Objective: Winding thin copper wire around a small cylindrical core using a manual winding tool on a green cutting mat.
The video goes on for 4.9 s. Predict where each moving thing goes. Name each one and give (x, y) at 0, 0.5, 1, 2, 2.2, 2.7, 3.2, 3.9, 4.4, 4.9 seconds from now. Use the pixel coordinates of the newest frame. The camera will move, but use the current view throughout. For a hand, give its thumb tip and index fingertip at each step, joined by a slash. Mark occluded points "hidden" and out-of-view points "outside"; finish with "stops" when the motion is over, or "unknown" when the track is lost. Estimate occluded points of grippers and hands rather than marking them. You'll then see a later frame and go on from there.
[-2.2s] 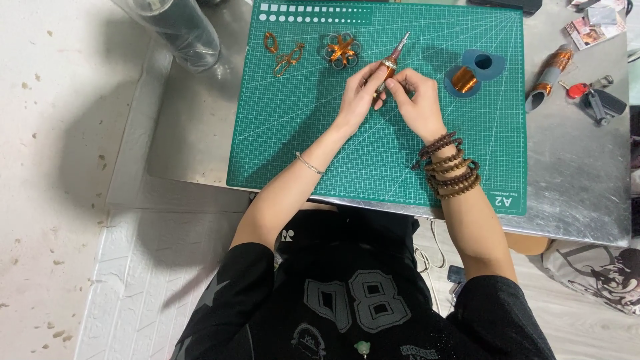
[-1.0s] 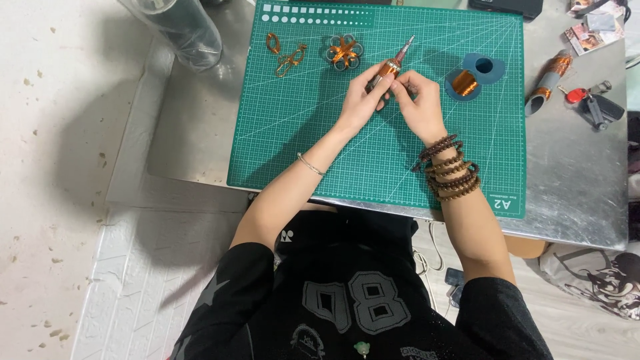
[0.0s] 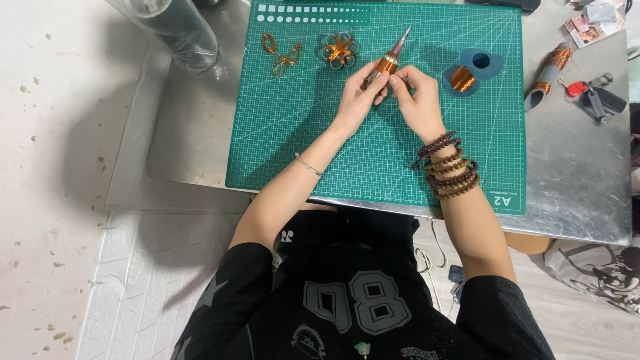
blue spool of copper wire: (471, 72) (471, 72) (471, 72) (471, 72) (463, 75) (460, 75) (452, 76) (451, 75) (448, 76) (445, 77)
left hand: (387, 74)/(393, 60) (387, 74)/(394, 64) (380, 71)/(386, 59) (380, 68)/(386, 58) (387, 75)/(392, 66) (380, 68)/(390, 67) (377, 67)/(389, 73) (383, 71)/(387, 57) (386, 74)/(394, 64) (386, 74)/(392, 63)

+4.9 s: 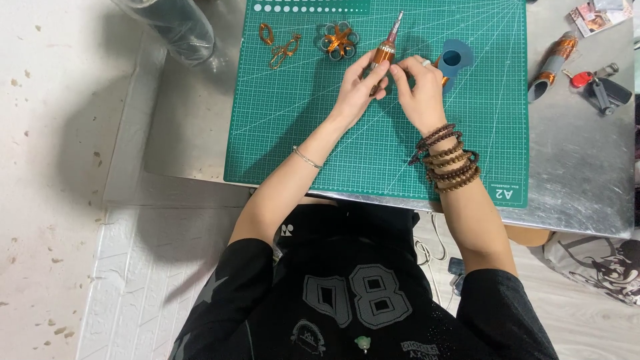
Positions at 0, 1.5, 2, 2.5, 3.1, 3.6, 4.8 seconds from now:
screwdriver wrapped in copper wire: (384, 54) (380, 55) (365, 49) (350, 40) (347, 38) (348, 39) (384, 53)
blue spool of copper wire: (448, 67) (435, 70) (428, 73) (423, 85) (428, 88) (438, 94) (446, 78)
left hand: (387, 65)/(394, 53) (382, 62)/(388, 51) (369, 56)/(368, 39) (354, 46)/(357, 35) (351, 43)/(353, 30) (352, 44)/(354, 31) (384, 63)/(390, 48)
right hand: (392, 64)/(395, 77) (390, 71)/(392, 65) (428, 48)/(430, 58) (439, 48)/(446, 75) (440, 53)/(445, 74) (430, 58)/(450, 94) (390, 64)/(391, 76)

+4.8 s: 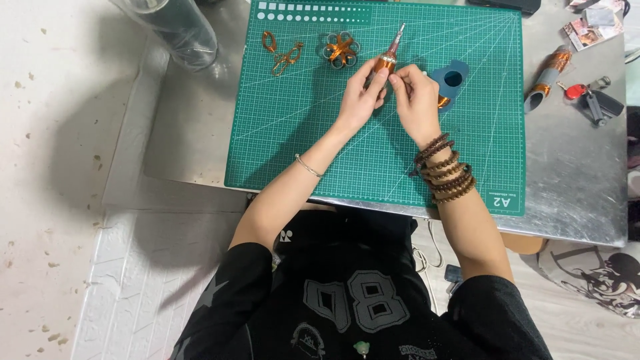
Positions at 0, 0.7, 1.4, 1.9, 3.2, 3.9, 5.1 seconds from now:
left hand: (386, 72)/(392, 58) (388, 69)/(389, 52) (384, 69)/(394, 56) (374, 69)/(387, 51) (385, 70)/(389, 51) (382, 67)/(390, 58) (373, 63)/(386, 50)

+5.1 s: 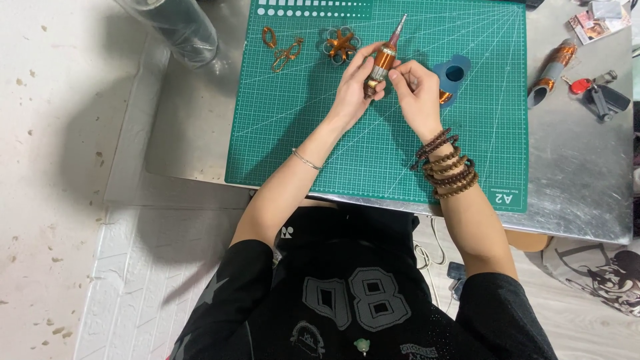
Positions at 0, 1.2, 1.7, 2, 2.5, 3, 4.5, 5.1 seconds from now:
left hand: (373, 58)/(386, 45) (383, 63)/(392, 48) (376, 59)/(389, 47) (376, 58)/(390, 52) (386, 63)/(397, 64) (390, 68)/(394, 68) (377, 60)/(390, 48) (386, 65)/(393, 61)
right hand: (391, 69)/(392, 82) (383, 73)/(382, 95) (385, 72)/(385, 92) (386, 73)/(387, 94) stops

